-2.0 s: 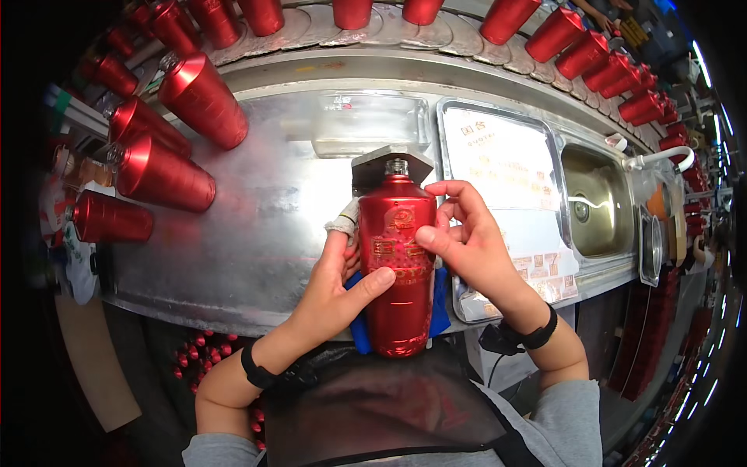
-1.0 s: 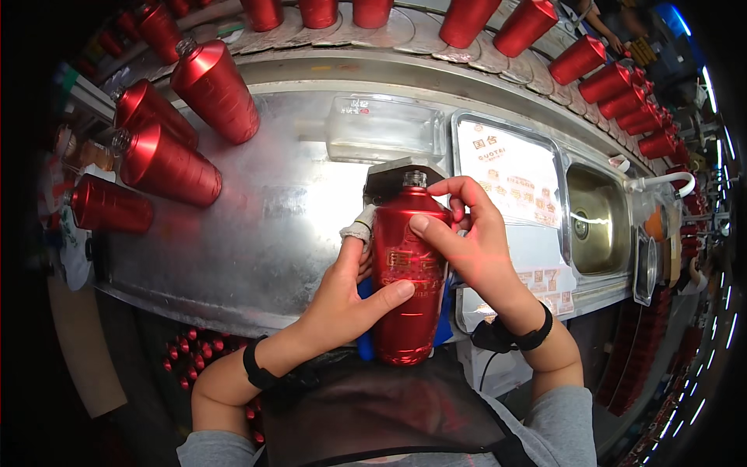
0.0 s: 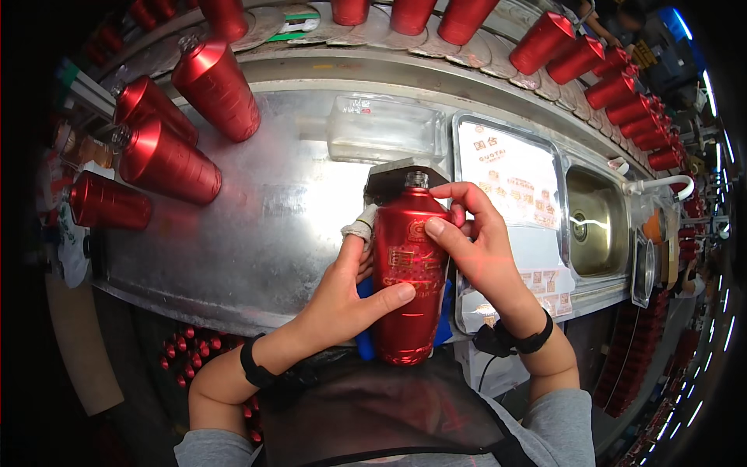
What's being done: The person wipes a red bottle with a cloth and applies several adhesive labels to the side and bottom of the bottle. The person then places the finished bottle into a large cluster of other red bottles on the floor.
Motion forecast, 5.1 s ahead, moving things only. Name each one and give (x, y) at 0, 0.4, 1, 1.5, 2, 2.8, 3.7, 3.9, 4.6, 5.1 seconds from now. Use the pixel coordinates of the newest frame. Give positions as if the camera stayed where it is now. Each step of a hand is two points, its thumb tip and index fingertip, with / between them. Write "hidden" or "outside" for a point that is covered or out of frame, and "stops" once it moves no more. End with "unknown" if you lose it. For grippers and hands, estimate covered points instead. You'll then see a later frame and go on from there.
red bottle with gold lettering: (410, 273) (409, 272) (407, 273) (402, 269) (394, 260) (392, 248) (398, 238) (403, 238) (413, 244) (418, 253)
small blue-gray wiping cloth: hidden hidden hidden hidden hidden hidden hidden hidden (469, 261) (484, 277)
left hand: (412, 291)/(380, 213) (408, 284)/(377, 212) (407, 278)/(375, 203) (405, 241)/(376, 183) (391, 214)/(381, 181) (391, 203)/(382, 172) (392, 229)/(371, 179) (406, 230)/(378, 177) (431, 232)/(388, 176) (431, 244)/(390, 181)
right hand: (423, 228)/(435, 200) (423, 251)/(435, 203) (420, 257)/(434, 202) (416, 244)/(428, 200) (402, 224)/(417, 194) (412, 198)/(416, 183) (416, 237)/(431, 176) (421, 229)/(435, 175) (451, 214)/(445, 178) (452, 236)/(450, 185)

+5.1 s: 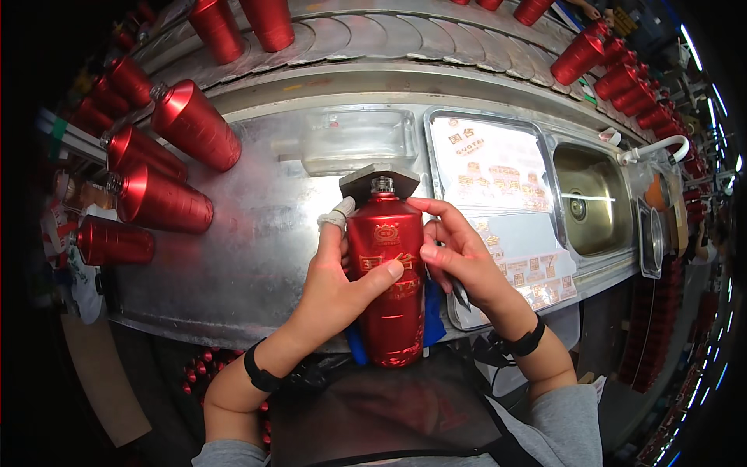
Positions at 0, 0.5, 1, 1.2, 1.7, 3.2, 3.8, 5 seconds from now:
left hand: (398, 266)/(354, 208) (382, 267)/(351, 212) (377, 273)/(348, 210) (378, 277)/(349, 211) (363, 256)/(352, 207) (389, 294)/(358, 232) (387, 296)/(355, 233) (369, 295)/(354, 236)
right hand: (419, 256)/(414, 202) (403, 267)/(411, 208) (393, 267)/(409, 208) (393, 271)/(412, 206) (391, 262)/(413, 206) (404, 296)/(416, 225) (411, 283)/(413, 226) (400, 293)/(414, 229)

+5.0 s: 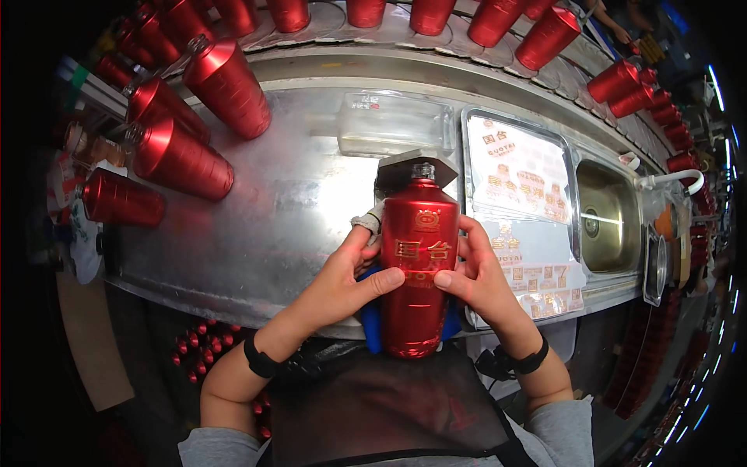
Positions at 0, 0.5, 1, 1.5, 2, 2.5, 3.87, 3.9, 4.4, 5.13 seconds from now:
small blue-gray wiping cloth: hidden hidden hidden (498, 247) (447, 205) (470, 224) (461, 281) (451, 284) (452, 261) (468, 290)
left hand: (403, 273)/(389, 212) (400, 269)/(393, 213) (415, 275)/(392, 210) (418, 283)/(394, 214) (419, 286)/(393, 215) (421, 283)/(398, 209) (409, 275)/(386, 217) (410, 276)/(387, 217) (420, 284)/(393, 230) (405, 360)/(376, 233)
right hand: (430, 274)/(447, 214) (424, 273)/(445, 214) (427, 277)/(443, 216) (515, 210)/(492, 200) (446, 209)/(446, 176) (459, 227)/(462, 199) (459, 275)/(474, 262) (451, 276)/(467, 263) (449, 253)/(463, 246) (461, 291)/(473, 278)

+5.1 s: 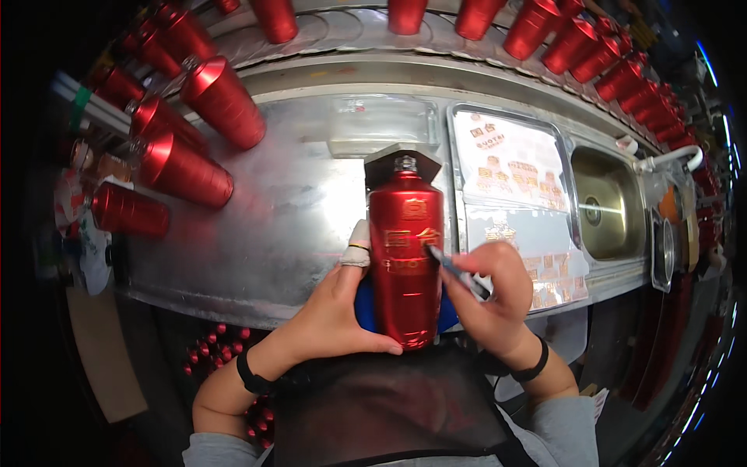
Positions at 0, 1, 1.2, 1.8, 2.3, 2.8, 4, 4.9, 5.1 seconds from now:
small blue-gray wiping cloth: (459, 273) (425, 266) (435, 237) (469, 250) (455, 254) (466, 248) (464, 253) (407, 217) (384, 309)
left hand: (402, 350)/(368, 224) (410, 348)/(364, 226) (409, 349)/(369, 225) (431, 316)/(423, 229) (418, 314)/(404, 226) (402, 309)/(377, 218) (402, 294)/(401, 244) (379, 308)/(374, 252) (353, 297)/(346, 241)
right hand: (452, 275)/(461, 260) (438, 286)/(418, 258) (421, 246)/(432, 227) (466, 237)/(477, 229) (452, 237)/(465, 231) (461, 229)/(473, 227) (463, 234)/(471, 232) (424, 234)/(427, 221) (411, 325)/(398, 312)

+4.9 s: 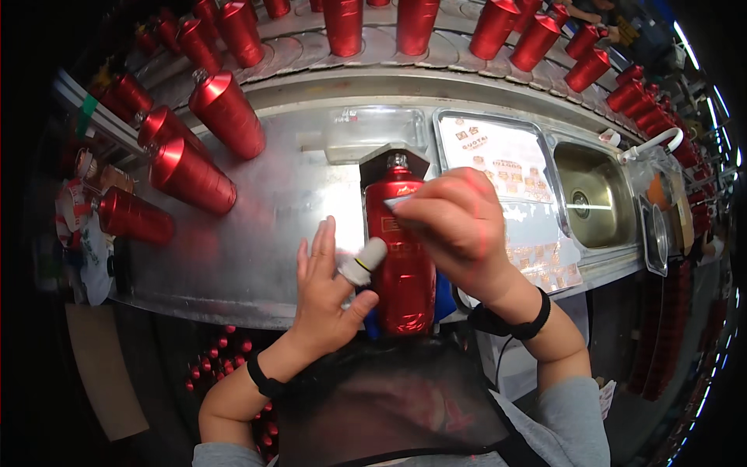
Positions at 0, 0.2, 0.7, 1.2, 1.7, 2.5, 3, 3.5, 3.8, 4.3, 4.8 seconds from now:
small blue-gray wiping cloth: (399, 205) (383, 292) (445, 255) (459, 256) (443, 252) (544, 229) (533, 262) (567, 284) (571, 275) (585, 283) (592, 302)
small square gold label: hidden hidden hidden hidden hidden (555, 253) (555, 253) (555, 253) (555, 253) (555, 253) (579, 260)
left hand: (379, 296)/(372, 246) (354, 285)/(346, 236) (378, 298)/(375, 252) (415, 300)/(413, 257) (388, 273)/(384, 229) (392, 280)/(365, 217) (395, 279)/(370, 218) (390, 275)/(365, 222) (390, 274)/(367, 222) stops
right hand: (416, 221)/(417, 207) (410, 307)/(396, 294) (447, 252)/(454, 239) (457, 242)/(466, 234) (441, 240)/(446, 230) (526, 195)/(529, 201) (517, 244)/(523, 232) (559, 258)/(565, 250) (563, 249)/(569, 241) (579, 260)/(586, 251) (584, 278)/(588, 279)

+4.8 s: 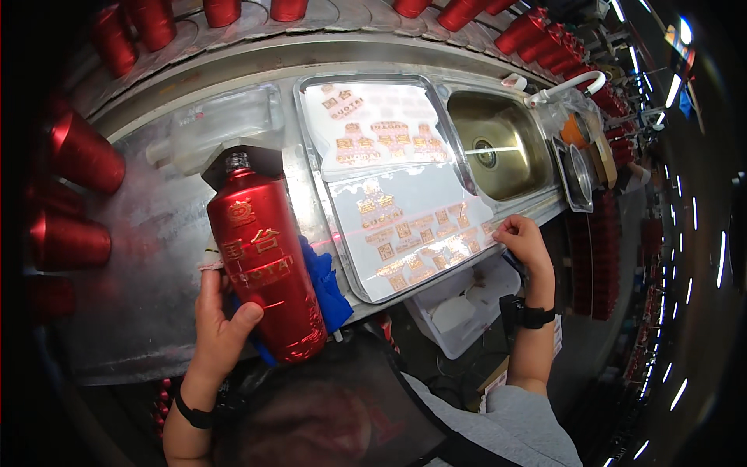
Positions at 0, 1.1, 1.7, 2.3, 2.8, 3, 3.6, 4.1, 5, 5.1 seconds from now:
small blue-gray wiping cloth: (510, 258) (455, 255) (346, 312) (343, 308) (344, 309) (343, 309) (341, 308) hidden hidden hidden
small square gold label: (488, 230) (371, 247) (273, 318) (274, 315) stops
left hand: (258, 307)/(230, 238) (264, 294)/(224, 225) (281, 322)/(219, 244) unknown
right hand: (496, 235)/(501, 234) (426, 218)/(430, 218) (305, 323)/(320, 319) (296, 323)/(324, 292) (297, 324)/(323, 290) (297, 323)/(323, 290) (296, 322)/(324, 291) (295, 318)/(323, 291) (291, 304)/(323, 290) (288, 302)/(324, 289)

